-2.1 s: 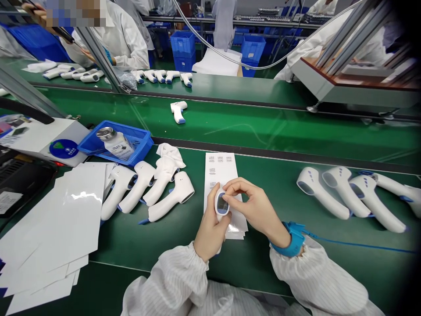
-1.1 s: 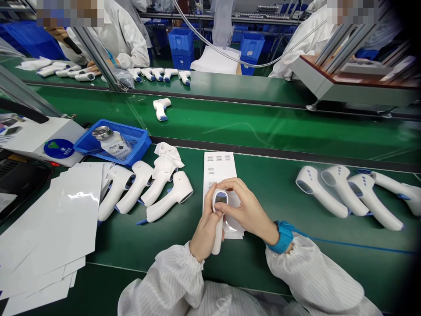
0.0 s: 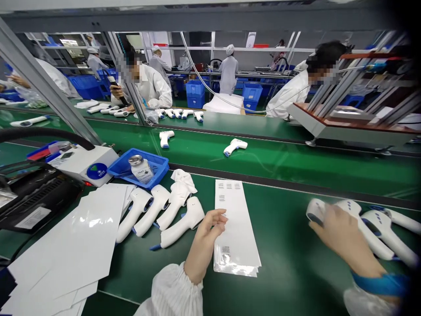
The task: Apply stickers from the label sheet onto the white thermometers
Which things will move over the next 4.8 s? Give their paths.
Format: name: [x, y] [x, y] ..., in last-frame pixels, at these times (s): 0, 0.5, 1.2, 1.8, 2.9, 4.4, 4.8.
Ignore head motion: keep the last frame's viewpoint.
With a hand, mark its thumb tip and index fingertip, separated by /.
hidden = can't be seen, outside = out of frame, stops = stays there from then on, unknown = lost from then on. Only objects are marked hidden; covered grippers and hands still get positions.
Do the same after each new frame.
white thermometer: [320, 212] [241, 227] [215, 202] [215, 201] [237, 224] [236, 226] [237, 228]
left hand: [223, 221]/[227, 214] [247, 221]/[219, 199] [222, 204]/[208, 185] [223, 204]/[210, 183] [242, 226]/[227, 203] [232, 223]/[224, 204] [234, 228]/[224, 204]
right hand: [308, 216]/[313, 206] [240, 255]/[234, 224] [225, 206]/[222, 208] [232, 239]/[238, 240] [234, 211]/[236, 214] [233, 211]/[235, 214] [228, 220]/[227, 208]

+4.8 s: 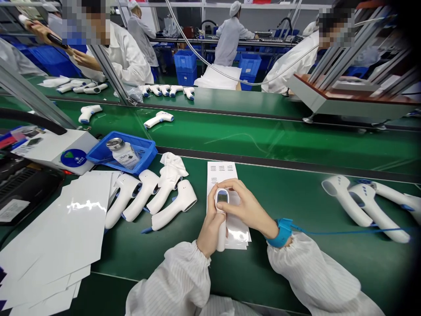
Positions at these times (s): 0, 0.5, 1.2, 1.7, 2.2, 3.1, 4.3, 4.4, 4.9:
white thermometer: [222, 212] [219, 216] [223, 139] [218, 126] stops
white thermometer: [346, 198] [346, 198] [346, 198] [343, 191] [243, 200] [204, 215] [223, 218] stops
left hand: [225, 208]/[215, 186] [227, 218]/[213, 184] [219, 211]/[215, 179] [223, 214]/[232, 202] [238, 198]/[213, 177] [217, 210]/[205, 187] [231, 217]/[219, 190] stops
right hand: [219, 201]/[218, 189] [214, 202]/[214, 186] [227, 159]/[231, 146] [332, 196]/[355, 192] [241, 213]/[237, 196] [219, 225]/[218, 229] [227, 200]/[228, 203] stops

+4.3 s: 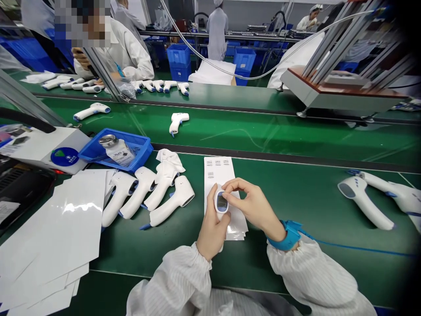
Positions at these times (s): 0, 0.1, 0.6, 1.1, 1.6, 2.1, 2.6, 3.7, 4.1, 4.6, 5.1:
white thermometer: [221, 209] [221, 207] [222, 207] [222, 210] [221, 210] [221, 210] [221, 210] [218, 190] [216, 208] [220, 212] [206, 199]
left hand: [228, 210]/[216, 184] [227, 210]/[217, 183] [229, 212]/[217, 184] [222, 206]/[216, 186] [220, 208]/[216, 186] [220, 208]/[216, 186] [221, 207]/[215, 187] [218, 192]/[213, 177] [214, 189]/[211, 177] [231, 217]/[214, 178] [217, 205]/[198, 171]
right hand: [224, 193]/[225, 196] [225, 194]/[226, 197] [224, 194]/[226, 197] [225, 194]/[227, 197] [224, 193]/[226, 196] [224, 193]/[226, 196] [223, 193]/[226, 196] [227, 201]/[232, 196] [231, 189]/[233, 186] [219, 190]/[216, 191] [217, 213]/[220, 185]

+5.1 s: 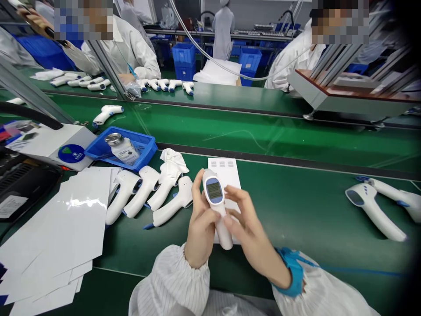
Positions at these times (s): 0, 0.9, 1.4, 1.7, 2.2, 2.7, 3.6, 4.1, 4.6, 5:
white thermometer: [216, 205] [141, 99] stops
white thermometer: [374, 210] [374, 210] [370, 200] [269, 211] [198, 209] [204, 214] [223, 216] [230, 218] stops
white label sheet: [227, 189] [227, 189] [227, 189] [227, 189] [225, 205] [228, 217] [234, 218] stops
right hand: [223, 215]/[226, 187] [315, 174]/[321, 169] [349, 206]/[355, 214] [257, 229]/[247, 212] [224, 254]/[220, 220] [223, 185]/[217, 187] [228, 211]/[232, 216] [230, 200]/[233, 202] stops

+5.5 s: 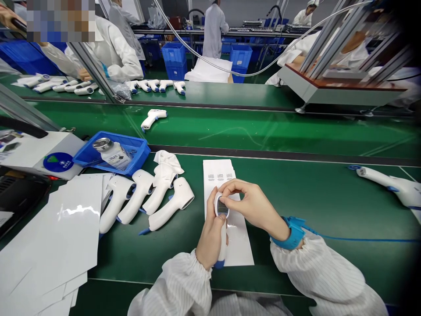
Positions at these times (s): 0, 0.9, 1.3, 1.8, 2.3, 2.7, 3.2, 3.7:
white thermometer: [222, 219] [215, 201] [232, 128] [147, 116] stops
white thermometer: [386, 183] [386, 183] [386, 183] [405, 175] [355, 158] [230, 216] [219, 207] [213, 210]
left hand: [221, 212]/[215, 189] [217, 207]/[200, 177] [230, 213]/[233, 198] unknown
right hand: [224, 198]/[225, 201] [218, 219]/[218, 198] [229, 143]/[235, 127] [385, 171]/[405, 169] [346, 167]/[352, 160] [236, 185]/[230, 175] [230, 170]/[228, 171] [233, 207]/[233, 211]

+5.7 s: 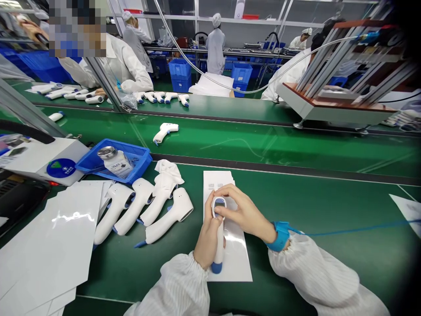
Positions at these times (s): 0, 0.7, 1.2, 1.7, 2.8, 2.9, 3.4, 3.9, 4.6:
white thermometer: [218, 225] [217, 147] [239, 125] stops
white thermometer: outside outside outside outside [211, 215] stops
left hand: [221, 211]/[213, 192] [221, 211]/[215, 189] [215, 215]/[218, 210] unknown
right hand: [217, 206]/[214, 198] [219, 166]/[224, 158] [359, 183]/[375, 180] [378, 215]/[402, 197] [222, 181]/[220, 184] [221, 184]/[221, 187] [224, 217]/[226, 220] [218, 195]/[219, 198] [218, 195]/[218, 198]

